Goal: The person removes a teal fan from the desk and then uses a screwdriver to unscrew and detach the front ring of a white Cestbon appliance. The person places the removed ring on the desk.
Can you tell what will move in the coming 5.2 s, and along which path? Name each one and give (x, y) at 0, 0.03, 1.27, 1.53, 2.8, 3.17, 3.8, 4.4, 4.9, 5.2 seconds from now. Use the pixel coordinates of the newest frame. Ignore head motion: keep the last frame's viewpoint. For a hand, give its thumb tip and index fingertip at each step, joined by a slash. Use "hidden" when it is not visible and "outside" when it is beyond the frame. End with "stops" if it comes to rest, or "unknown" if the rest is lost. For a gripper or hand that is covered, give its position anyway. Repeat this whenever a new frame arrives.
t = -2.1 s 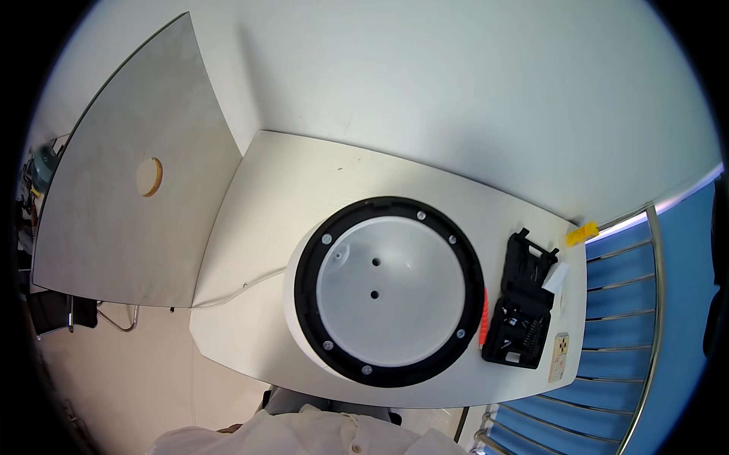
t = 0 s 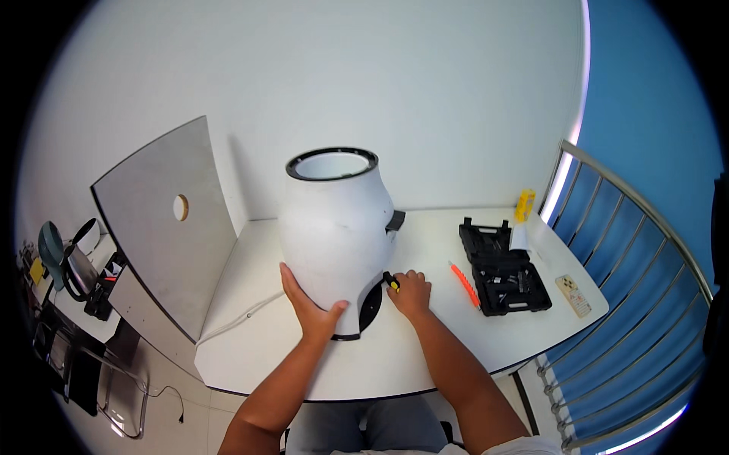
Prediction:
white Cestbon water dispenser: (337, 237) (335, 236) (328, 238) (328, 238) (328, 238) (328, 238) (328, 238) (324, 234) (309, 231) (309, 231)
left hand: (349, 301)/(282, 267) (344, 298)/(282, 263) (248, 274)/(221, 233) unknown
right hand: (391, 290)/(397, 279) (392, 291)/(398, 281) (402, 279)/(408, 272) (397, 278)/(402, 271) (397, 281)/(401, 273) (396, 281)/(399, 274) (393, 283)/(397, 276) (395, 289)/(398, 279) (394, 290)/(402, 279) (397, 284)/(406, 287)

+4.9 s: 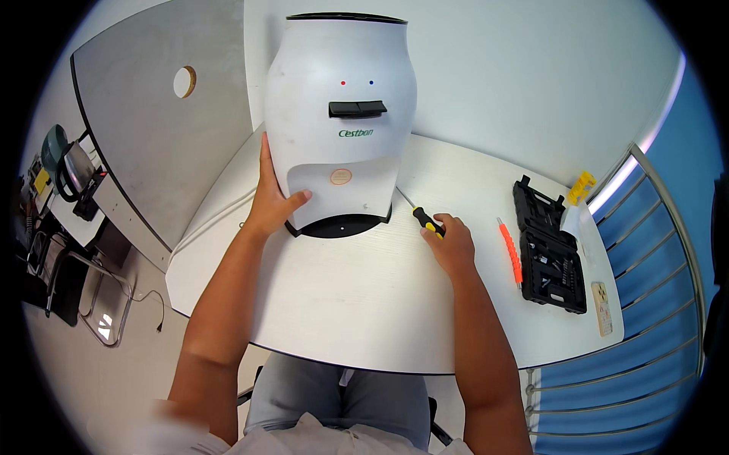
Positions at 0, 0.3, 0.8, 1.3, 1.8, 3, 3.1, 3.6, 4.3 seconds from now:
black and yellow screwdriver: (420, 215) (429, 209) (433, 200) (424, 200) (424, 201) (419, 203) (420, 204) (424, 204) (431, 199)
white power cord with plug: (212, 221) (212, 221) (212, 221) (207, 218) (197, 210) (221, 165) (223, 167) (234, 157) (204, 199)
left hand: (306, 194)/(268, 134) (305, 195)/(269, 134) (242, 173)/(234, 162) (166, 282)/(164, 269) (168, 288)/(170, 288) (203, 181)/(201, 178) (205, 186)/(202, 185) (227, 176)/(222, 163) (300, 175)/(265, 140)
right hand: (426, 233)/(437, 222) (432, 226)/(440, 232) (436, 219)/(442, 221) (428, 218)/(434, 221) (429, 220)/(435, 223) (425, 223)/(433, 222) (426, 222)/(433, 222) (431, 223)/(438, 223) (435, 219)/(440, 219)

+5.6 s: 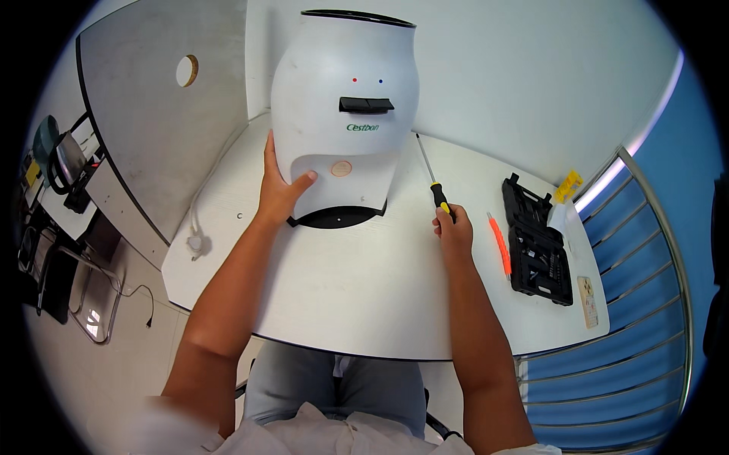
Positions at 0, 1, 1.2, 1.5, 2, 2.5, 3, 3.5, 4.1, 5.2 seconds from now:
white Cestbon water dispenser: (344, 117) (348, 119) (348, 119) (347, 120) (356, 120) (359, 119) (358, 120) (353, 120) (340, 121) (361, 109)
black and yellow screwdriver: (437, 190) (438, 188) (439, 185) (446, 184) (453, 179) (437, 85) (423, 87) (467, 86) (432, 80) (257, 222)
right hand: (439, 210)/(439, 209) (440, 207)/(438, 207) (444, 204)/(439, 205) (439, 203)/(433, 201) (426, 193)/(429, 196) (392, 109)/(427, 109) (390, 110)/(411, 107) (440, 101)/(420, 101) (412, 101)/(400, 105) (325, 256)/(312, 210)

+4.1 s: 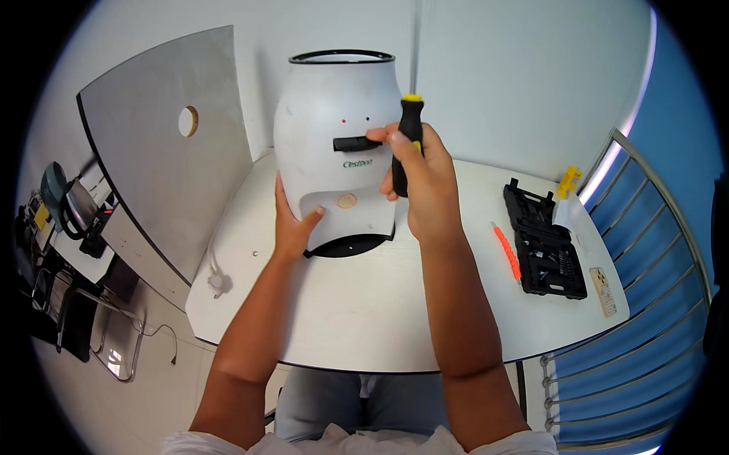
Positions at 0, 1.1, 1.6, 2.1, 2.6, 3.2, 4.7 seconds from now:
white Cestbon water dispenser: (338, 154) (349, 142) (349, 150) (349, 146) (350, 145) (350, 145) (331, 154)
black and yellow screwdriver: (411, 109) (271, 259) (417, 98) (418, 108) (413, 105) (430, 101) (404, 111)
right hand: (395, 132)/(386, 137) (332, 282)/(316, 245) (386, 128)/(416, 122) (384, 141)/(418, 125) (385, 137)/(410, 124) (407, 139)/(405, 120) (383, 143)/(385, 138)

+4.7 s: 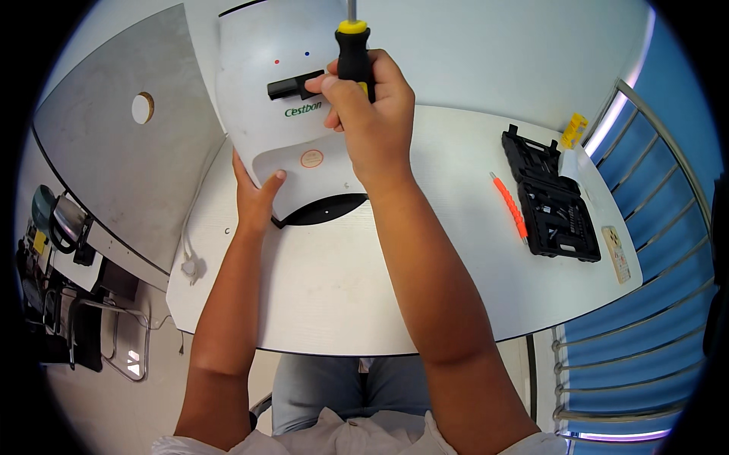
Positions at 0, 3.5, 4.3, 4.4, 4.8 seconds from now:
black and yellow screwdriver: (353, 40) (272, 59) (312, 71) (311, 72) (317, 59)
right hand: (329, 81)/(335, 75) (287, 107)/(300, 80) (333, 117)/(341, 101) (335, 119)/(342, 102) (325, 108)/(335, 89)

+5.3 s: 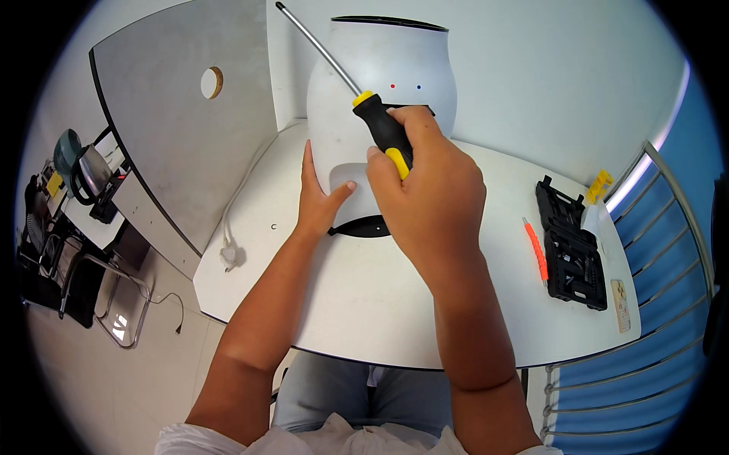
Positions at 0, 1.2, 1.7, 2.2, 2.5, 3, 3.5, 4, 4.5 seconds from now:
white Cestbon water dispenser: (360, 127) (375, 123) (378, 111) (383, 116) (385, 127) (389, 134) (399, 150) (381, 148) (374, 151)
black and yellow screwdriver: (368, 107) outside (499, 29) (550, 147) (566, 182) (545, 172) (517, 186) (476, 194) (463, 193)
left hand: (352, 182)/(310, 141) (363, 190)/(309, 154) (355, 184)/(308, 150) (342, 188)/(311, 141) (321, 176)/(309, 142) unknown
right hand: (380, 157)/(396, 129) (432, 23)/(429, 17) (455, 57)/(459, 36) (494, 160)/(504, 125) (535, 192)/(532, 161) (521, 182)/(515, 155) (500, 198)/(496, 177) (453, 206)/(456, 184) (446, 208)/(446, 186)

